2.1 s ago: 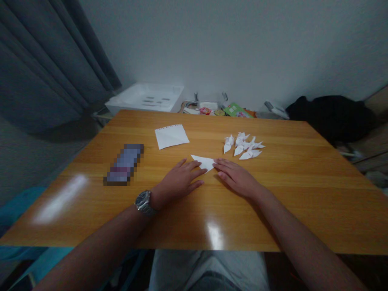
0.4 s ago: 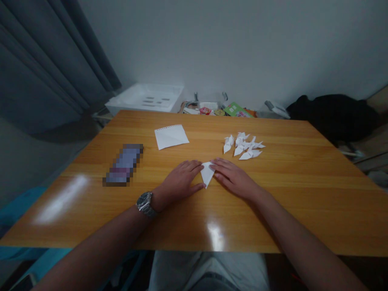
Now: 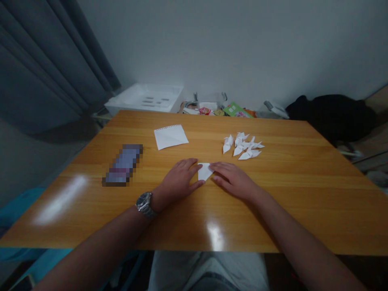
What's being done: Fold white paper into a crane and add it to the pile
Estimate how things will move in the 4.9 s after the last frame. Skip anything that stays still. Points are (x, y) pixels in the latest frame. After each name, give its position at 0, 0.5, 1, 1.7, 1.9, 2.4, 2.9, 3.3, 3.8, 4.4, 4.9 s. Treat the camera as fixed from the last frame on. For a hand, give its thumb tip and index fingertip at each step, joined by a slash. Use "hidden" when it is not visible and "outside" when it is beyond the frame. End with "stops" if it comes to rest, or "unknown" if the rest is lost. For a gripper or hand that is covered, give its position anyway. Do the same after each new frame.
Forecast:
left hand: (203, 182)/(202, 166) (200, 178)/(202, 165) (201, 179)/(205, 170) (203, 183)/(206, 172) (204, 183)/(207, 172) (204, 180)/(206, 173) (201, 172)/(201, 170) (201, 170)/(198, 171) (203, 171)/(200, 171) (199, 170)/(201, 168) (203, 172)/(203, 174)
right hand: (214, 179)/(208, 169) (214, 180)/(206, 173) (214, 180)/(206, 175) (213, 181)/(208, 179) (214, 179)/(210, 180) (212, 176)/(208, 176) (218, 172)/(215, 164) (212, 181)/(207, 176) (210, 179)/(205, 173) (213, 178)/(211, 178) (211, 181)/(209, 180)

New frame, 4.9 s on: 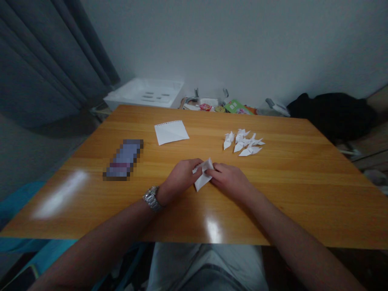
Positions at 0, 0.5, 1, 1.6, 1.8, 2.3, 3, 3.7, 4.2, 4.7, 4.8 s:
folded white paper: (204, 175) (205, 175) (208, 174) (202, 168) (202, 170) (205, 176) (205, 180) (208, 186) (207, 183) (205, 180) (204, 179)
left hand: (203, 168)/(203, 170) (201, 168)/(206, 166) (204, 168)/(207, 165) (200, 158)/(199, 159) (201, 161)/(199, 159) (206, 168)/(203, 160) (208, 166)/(205, 169) (210, 170)/(207, 172) (209, 167)/(207, 170) (206, 164)/(204, 167) (206, 163)/(203, 166)
right hand: (210, 177)/(209, 176) (215, 175)/(209, 173) (218, 173)/(211, 170) (218, 175)/(209, 172) (222, 169)/(215, 169) (212, 170)/(210, 170) (213, 172)/(209, 174) (211, 173)/(209, 177) stops

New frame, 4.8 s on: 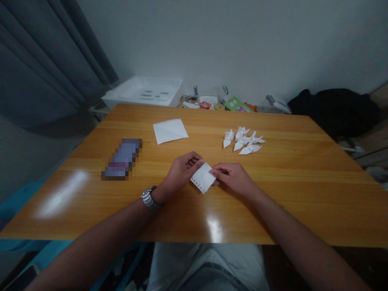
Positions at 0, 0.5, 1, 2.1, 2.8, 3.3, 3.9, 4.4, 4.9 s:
folded white paper: (204, 178) (208, 169) (207, 168) (211, 173) (211, 172) (209, 163) (209, 164) (205, 167) (204, 168)
left hand: (205, 162)/(203, 165) (203, 160)/(201, 165) (202, 160)/(199, 165) (204, 175)/(211, 164) (206, 175)/(208, 165) (203, 172)/(204, 162) (206, 176)/(208, 165) (206, 177)/(206, 164) (207, 181)/(206, 166)
right hand: (211, 171)/(209, 178) (216, 164)/(214, 172) (216, 164)/(213, 167) (217, 165)/(215, 168) (214, 169)/(211, 168) (213, 173)/(209, 170) (213, 173)/(208, 166) (212, 176)/(205, 170) (215, 172)/(209, 170)

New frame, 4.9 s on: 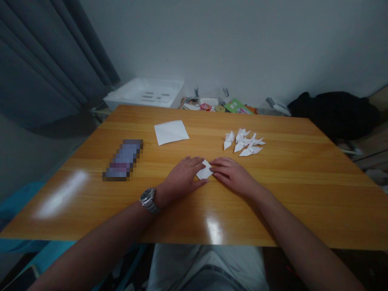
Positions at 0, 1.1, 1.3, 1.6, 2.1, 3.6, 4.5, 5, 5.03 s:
folded white paper: (204, 170) (204, 171) (206, 172) (208, 173) stops
left hand: (207, 182)/(206, 167) (205, 175)/(207, 168) (207, 177)/(209, 168) (206, 179)/(209, 171) (207, 187)/(212, 182) (206, 190)/(214, 182) (205, 190)/(215, 179) (205, 194)/(216, 184) (205, 194)/(216, 184)
right hand: (215, 174)/(209, 172) (214, 176)/(207, 173) (214, 175)/(209, 175) (216, 173)/(211, 173) (217, 172)/(214, 171) (216, 168)/(217, 170) (215, 167)/(215, 168) stops

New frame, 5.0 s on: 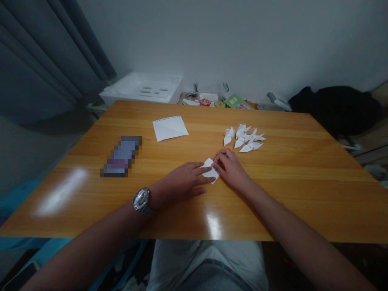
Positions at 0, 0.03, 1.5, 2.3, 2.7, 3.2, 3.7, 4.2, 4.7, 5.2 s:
left hand: (205, 191)/(215, 181) (205, 191)/(216, 181) (205, 192)/(215, 181) (205, 192)/(216, 182) (210, 192)/(217, 179) (204, 182)/(210, 171) (204, 177)/(206, 172) (207, 175)/(206, 170) (205, 168)/(204, 169) (205, 167)/(208, 164)
right hand: (214, 164)/(215, 164) (215, 164)/(215, 164) (215, 166)/(216, 163) (218, 160)/(217, 160) (217, 164)/(214, 161) (216, 167)/(211, 161) (214, 167)/(210, 161) (212, 174)/(210, 177) (211, 172)/(207, 170) (212, 171)/(207, 170)

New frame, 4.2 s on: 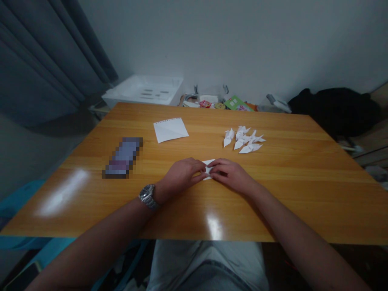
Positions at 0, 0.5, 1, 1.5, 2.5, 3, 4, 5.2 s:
folded white paper: (208, 170) (207, 169) (207, 169) (209, 167) (209, 166) (209, 166) (206, 165) (205, 162)
left hand: (207, 176)/(207, 171) (205, 169)/(204, 170) (205, 168)/(208, 165) (208, 179)/(209, 169) (207, 182)/(212, 170) (208, 181)/(212, 171) (209, 181)/(210, 167) (208, 180)/(208, 162)
right hand: (212, 175)/(210, 178) (212, 173)/(207, 171) (212, 172)/(207, 171) (216, 167)/(212, 164) (218, 162)/(215, 162) (217, 160)/(216, 161) (220, 167)/(214, 163) (213, 175)/(207, 160)

